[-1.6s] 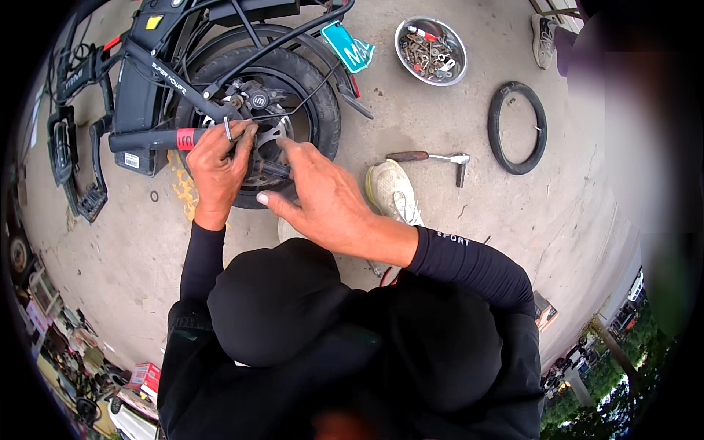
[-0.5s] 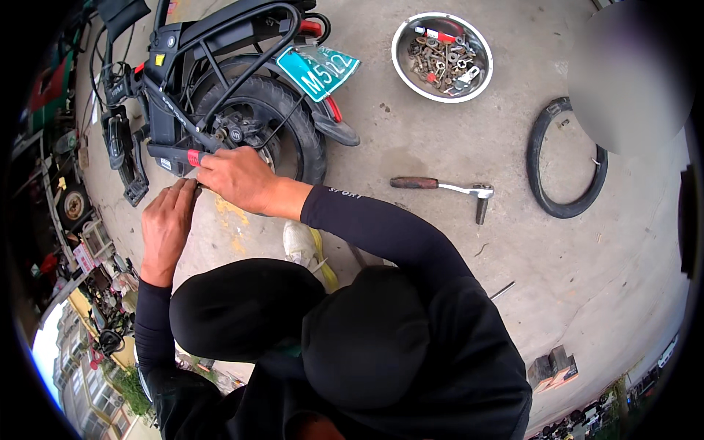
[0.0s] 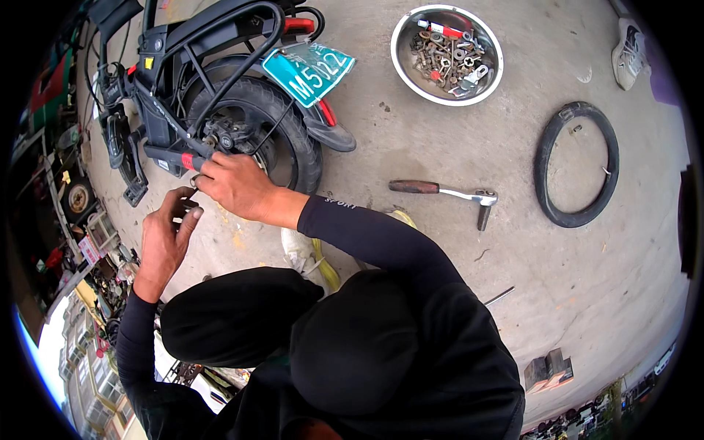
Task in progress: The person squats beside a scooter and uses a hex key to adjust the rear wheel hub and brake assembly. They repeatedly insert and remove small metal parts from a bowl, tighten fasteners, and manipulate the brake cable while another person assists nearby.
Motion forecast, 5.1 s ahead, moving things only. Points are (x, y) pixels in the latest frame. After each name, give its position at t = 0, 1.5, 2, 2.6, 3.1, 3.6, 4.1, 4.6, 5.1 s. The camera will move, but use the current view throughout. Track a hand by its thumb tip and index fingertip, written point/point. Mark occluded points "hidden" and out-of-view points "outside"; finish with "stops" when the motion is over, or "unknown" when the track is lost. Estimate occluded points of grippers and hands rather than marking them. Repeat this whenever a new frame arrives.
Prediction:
L-shaped hex key: (190, 195) (204, 188) (210, 184) (204, 194) (199, 183) (205, 189) (207, 189) (204, 178) (207, 184)
left hand: (189, 200)/(188, 186) (185, 187)/(195, 175) (194, 210)/(196, 191) (211, 215)/(208, 185) (180, 179)/(195, 165) (209, 191)/(216, 177) (209, 185)/(213, 170) (212, 178)/(209, 166) (217, 180)/(218, 169)
right hand: (209, 191)/(208, 186) (278, 213)/(276, 195) (270, 184)/(267, 169) (244, 158)/(231, 146) (238, 153)/(227, 146) (238, 155)/(226, 150) stops

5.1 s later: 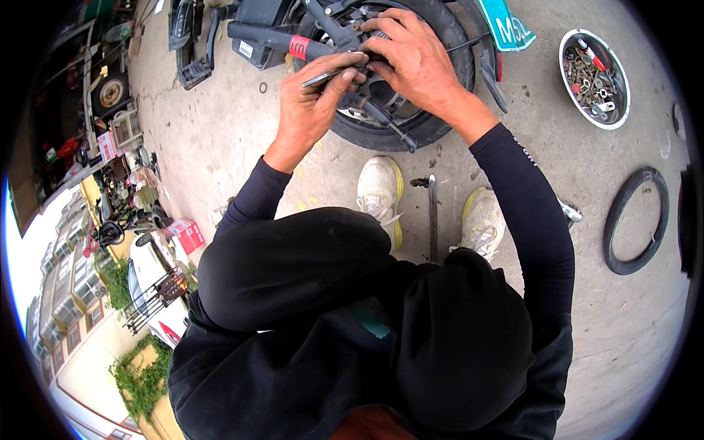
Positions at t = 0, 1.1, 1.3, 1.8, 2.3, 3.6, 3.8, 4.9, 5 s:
L-shaped hex key: (330, 73) (329, 62) (322, 61) (322, 73) (305, 64) (508, 170) (511, 162) stops
small rusty bolt: hidden hidden hidden hidden (365, 57) (521, 199) (542, 186) stops
left hand: (355, 71)/(359, 60) (353, 64)/(355, 53) (349, 58)/(351, 50) (358, 69)/(354, 55) (371, 69)/(372, 56) (382, 66)/(391, 33) (389, 62)/(398, 28) (386, 69)/(398, 33) (388, 70)/(400, 31)
right hand: (377, 61)/(368, 44) (376, 60)/(368, 46) (375, 60)/(370, 47) (376, 61)/(373, 51) (397, 71)/(397, 54) (499, 193)/(508, 182) (417, 162)/(422, 152) (448, 161)/(448, 150) (419, 163)/(423, 151)

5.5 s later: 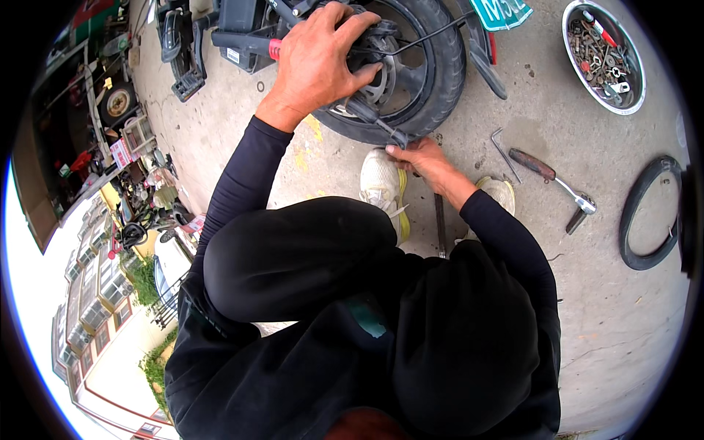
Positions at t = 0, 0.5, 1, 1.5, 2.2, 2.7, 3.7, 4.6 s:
left hand: (374, 62)/(383, 16) (372, 61)/(384, 17) (369, 62)/(378, 19) (372, 65)/(375, 19) (372, 61)/(373, 16) (370, 61)/(371, 17) (363, 62)/(366, 18) (360, 65)/(364, 17)
right hand: (387, 147)/(391, 141) (456, 126)/(451, 124) (402, 156)/(404, 145) (448, 122)/(445, 119) (387, 139)/(387, 141) (447, 139)/(447, 131) (440, 147)/(440, 139) (606, 114)/(608, 112)

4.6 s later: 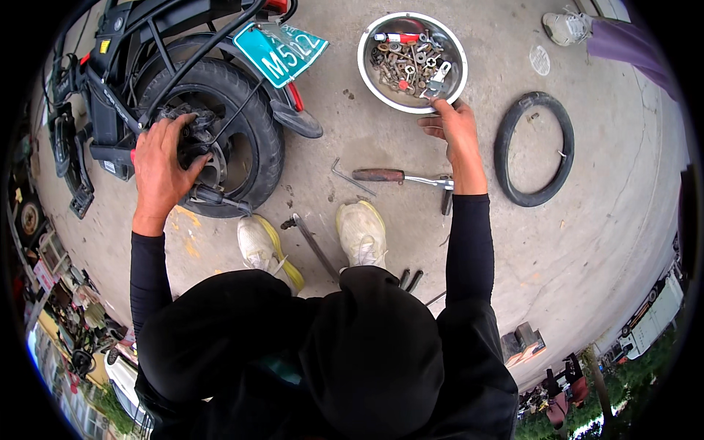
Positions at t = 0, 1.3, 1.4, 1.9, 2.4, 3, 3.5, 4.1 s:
flat metal washer: hidden (229, 154) (225, 160) (205, 190) (212, 194) (215, 197) (212, 151) hidden
left hand: (199, 155)/(189, 114) (193, 156)/(190, 131) (203, 175)/(194, 150) (199, 199)/(191, 199) (200, 212)/(197, 202) (206, 212)/(202, 203) (170, 133)/(169, 113) (177, 149)/(175, 137)
right hand: (439, 95)/(444, 91) (232, 158)/(234, 149) (226, 167)/(230, 152) (216, 188)/(213, 178) (219, 192)/(221, 188) (224, 207)/(215, 185) (222, 159)/(210, 144) (220, 148)/(213, 140)

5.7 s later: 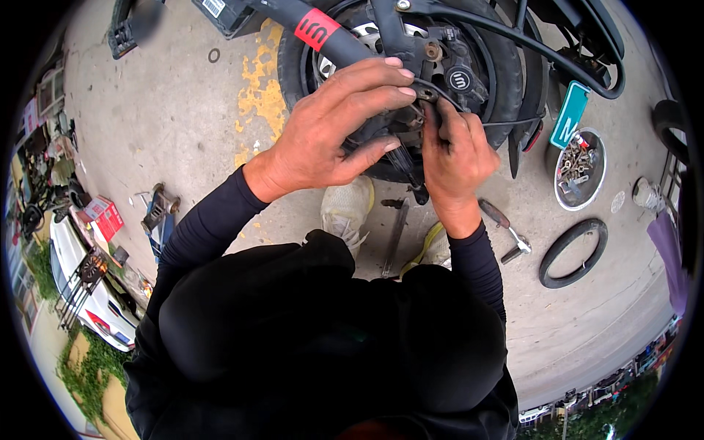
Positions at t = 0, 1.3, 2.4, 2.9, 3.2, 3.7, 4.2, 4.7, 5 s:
left hand: (388, 139)/(410, 95) (419, 235)/(451, 199) (424, 156)/(426, 100) (426, 159)/(429, 98) (421, 153)/(429, 104) (403, 123)/(429, 107) (411, 161)/(438, 159) (424, 244)/(449, 247) (419, 235)/(444, 235)
right hand: (429, 108)/(438, 98) (440, 117)/(464, 56) (440, 108)/(480, 57) (440, 110)/(478, 58) (558, 158)/(587, 142) (492, 238)/(498, 232) (487, 221)/(496, 216) stops

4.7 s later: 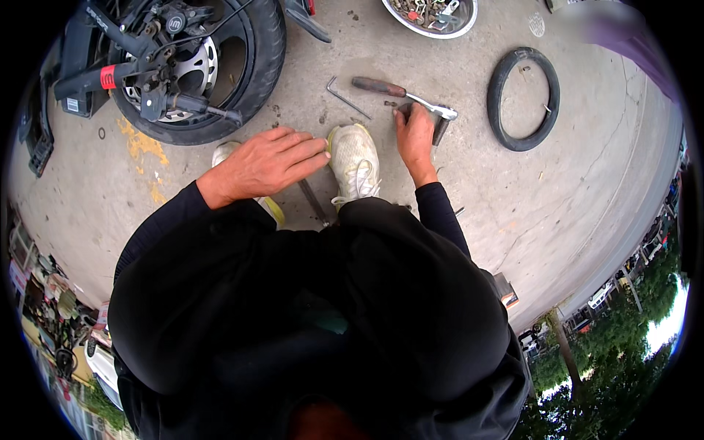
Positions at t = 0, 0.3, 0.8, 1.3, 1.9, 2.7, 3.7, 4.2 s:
small rusty bolt: (391, 103) (391, 101) (162, 80) (82, 149) (81, 153) hidden (33, 166) (50, 121)
left hand: (298, 165)/(322, 152) (295, 161)/(318, 146) (316, 114)/(319, 96) (280, 105)/(284, 62) (280, 108)/(286, 79) (261, 100)/(259, 66) (166, 124)/(170, 106) (157, 102)/(140, 77)
right hand: (396, 113)/(405, 111) (395, 112)/(400, 106) (346, 106)/(341, 94) (305, 89)/(295, 68) (306, 83)/(306, 66) (283, 83)/(281, 67) (192, 113)/(156, 100) (199, 58)/(180, 47)

